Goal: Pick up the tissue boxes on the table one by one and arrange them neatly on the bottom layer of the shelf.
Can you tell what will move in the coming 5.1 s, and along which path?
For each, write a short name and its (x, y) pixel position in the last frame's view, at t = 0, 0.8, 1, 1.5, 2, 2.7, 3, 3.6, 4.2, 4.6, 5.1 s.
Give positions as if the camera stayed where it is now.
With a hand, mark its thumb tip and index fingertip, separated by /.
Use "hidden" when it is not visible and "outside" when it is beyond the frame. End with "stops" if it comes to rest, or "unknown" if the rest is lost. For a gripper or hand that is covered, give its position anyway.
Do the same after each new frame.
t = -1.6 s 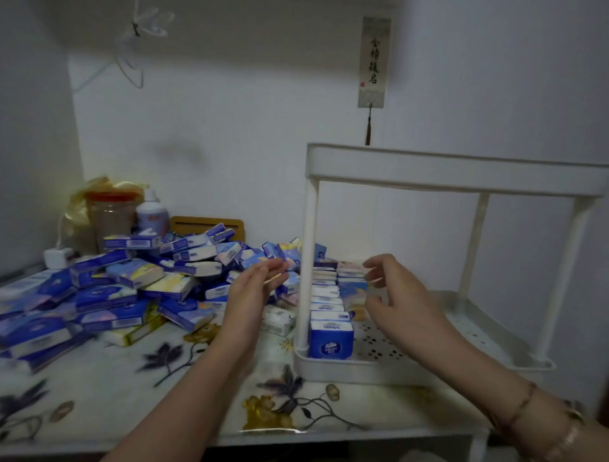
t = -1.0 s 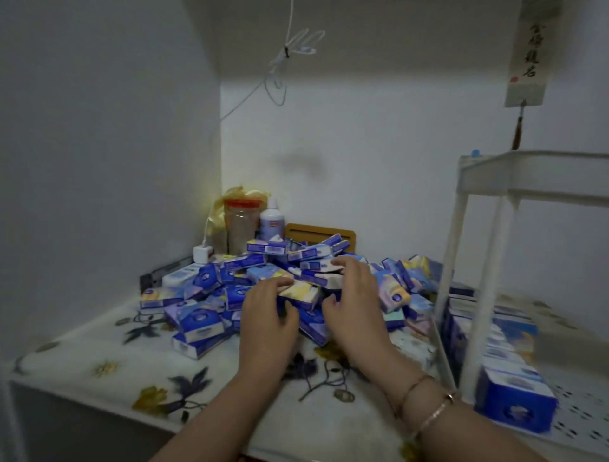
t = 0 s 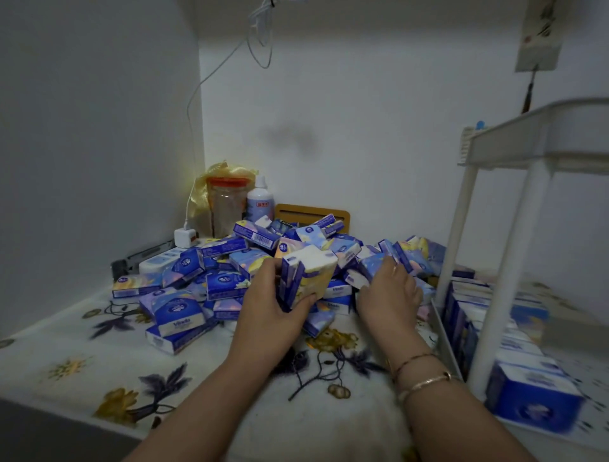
bunch of yellow and blue tissue packs: (306, 273) (362, 287) (411, 292) (543, 293) outside (531, 339) (532, 340) (552, 341) stops
left hand: (317, 293)/(296, 270) (348, 330)/(374, 286) (411, 362)/(414, 299) (512, 370)/(511, 256) (549, 321)/(510, 221) (557, 414)/(542, 354) (554, 418)/(540, 359) (373, 306)/(378, 288) (325, 259)/(294, 245) (314, 265)/(294, 270) (299, 247)/(298, 245)
right hand: (368, 286)/(391, 255) (385, 265)/(364, 257) (425, 323)/(406, 263) outside/(594, 202) outside (527, 389)/(498, 345) (524, 385)/(508, 351) (457, 338)/(426, 322) (339, 264)/(344, 252) (356, 254)/(365, 246) (329, 284)/(314, 269)

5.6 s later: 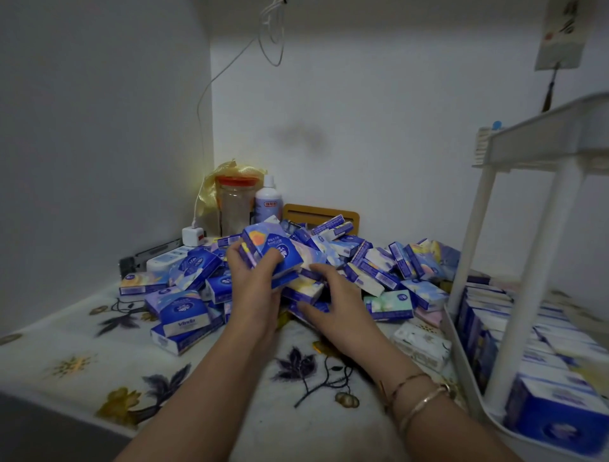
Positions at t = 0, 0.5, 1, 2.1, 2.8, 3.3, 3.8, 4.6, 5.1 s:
bunch of pastel and blue tissue packs: (270, 253) (286, 257) (302, 270) outside outside outside stops
bunch of dark blue tissue packs: hidden hidden hidden hidden hidden hidden (353, 323) (322, 288) (325, 303)
left hand: (281, 254)/(263, 235) (302, 245)/(288, 228) (298, 251)/(295, 234) outside/(492, 226) (552, 442)/(547, 379) (527, 430)/(523, 358) (360, 333)/(350, 287) (324, 275)/(319, 291) (342, 310)/(325, 279)
right hand: (295, 300)/(306, 265) (345, 249)/(345, 238) (315, 268)/(318, 274) outside outside/(563, 363) outside (422, 349)/(400, 345) (335, 285)/(341, 280) (354, 301)/(371, 262)

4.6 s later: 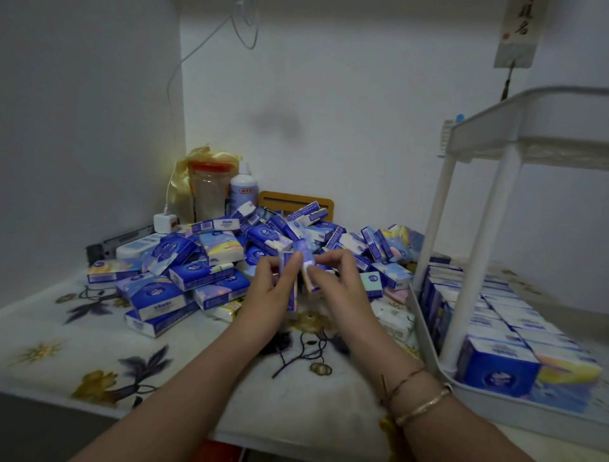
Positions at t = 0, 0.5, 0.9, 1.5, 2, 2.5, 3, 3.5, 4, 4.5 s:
bunch of dark blue tissue packs: (298, 270) (301, 284) (295, 282) (298, 274) (365, 244) outside outside (526, 305) (518, 307) (537, 302)
left hand: (300, 256)/(295, 273) (317, 289)/(301, 261) (316, 296)/(284, 247) (308, 299)/(299, 255) (396, 295)/(356, 190) outside/(593, 214) (540, 264)/(532, 242) (512, 293)/(491, 271) (506, 294)/(489, 277) (545, 297)/(585, 312)
right hand: (310, 266)/(316, 261) (329, 282)/(345, 246) (330, 274)/(337, 261) (295, 262)/(298, 266) (367, 246)/(388, 224) outside outside (531, 321)/(549, 293) (530, 338)/(520, 330) outside/(606, 293)

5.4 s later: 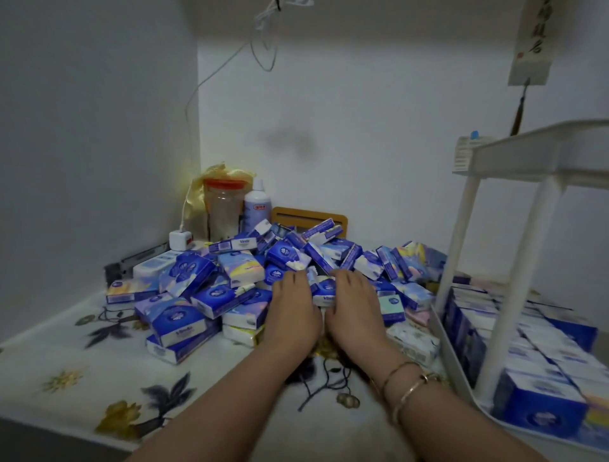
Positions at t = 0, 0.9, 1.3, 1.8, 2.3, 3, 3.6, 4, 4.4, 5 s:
bunch of blue and mint tissue packs: (319, 289) (308, 283) (309, 294) (316, 295) (348, 294) outside (601, 368) (592, 368) (584, 364) (583, 364)
left hand: (311, 301)/(305, 272) (283, 254)/(321, 264) (310, 269)/(305, 273) (315, 269)/(305, 266) (335, 242)/(368, 260) outside (569, 333)/(537, 306) (568, 336)/(540, 306) (566, 335)/(536, 305) (568, 323)/(558, 333)
right hand: (332, 301)/(332, 265) (333, 284)/(314, 271) (358, 321)/(376, 286) (336, 274)/(344, 252) (367, 342)/(346, 251) outside (586, 364)/(577, 334) (593, 389)/(553, 354) (593, 369)/(568, 364) outside/(568, 354)

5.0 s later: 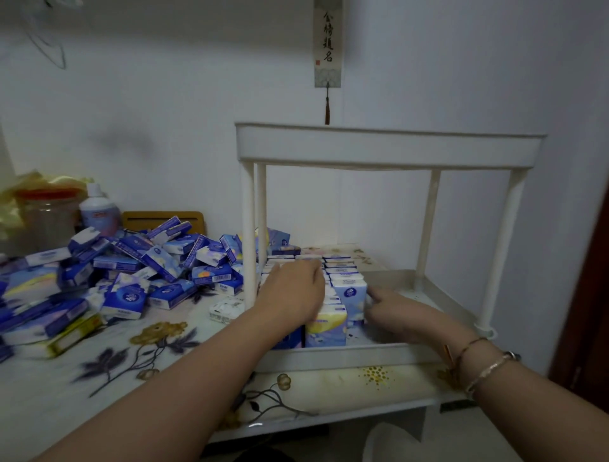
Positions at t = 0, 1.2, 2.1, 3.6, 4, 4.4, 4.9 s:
bunch of light blue pastel tissue packs: (33, 285) (40, 286) (112, 277) (219, 256) (385, 259) (365, 303) (354, 308)
left hand: (318, 267)/(321, 277) (67, 283)/(32, 264) (118, 300)/(99, 258) (223, 301)/(205, 223) (367, 301)/(337, 230) (333, 326)/(332, 274) (334, 334)/(328, 269)
right hand: (364, 319)/(351, 291) (111, 317)/(126, 267) (146, 271)/(134, 270) (258, 220)/(237, 263) (383, 269)/(381, 259) (363, 321)/(351, 272) (350, 331)/(343, 265)

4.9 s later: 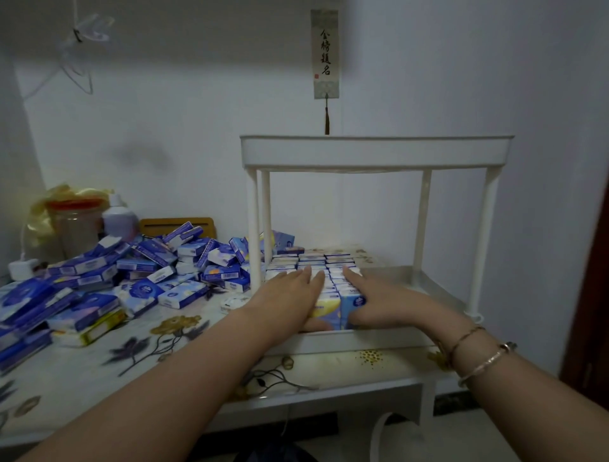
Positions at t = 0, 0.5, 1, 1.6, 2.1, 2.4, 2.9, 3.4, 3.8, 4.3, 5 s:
bunch of blue and white tissue packs: hidden hidden (59, 318) (54, 307) (48, 290) (52, 287) (52, 302) (81, 312) (90, 314) (123, 291) (402, 247)
left hand: (333, 322)/(327, 264) (331, 313)/(316, 262) (183, 315)/(202, 285) (98, 297)/(71, 278) (67, 288)/(69, 280) (46, 264)/(59, 276) (90, 287)/(57, 265) (124, 309)/(88, 266) (128, 308)/(87, 274) (160, 309)/(125, 255) (343, 286)/(345, 273)
right hand: (347, 319)/(341, 261) (355, 311)/(354, 264) (239, 311)/(215, 315) (133, 299)/(133, 285) (124, 306)/(149, 271) (82, 303)/(95, 262) (94, 331)/(132, 325) (111, 342)/(154, 336) (133, 329)/(144, 313) (115, 278)/(155, 279) (393, 243)/(409, 230)

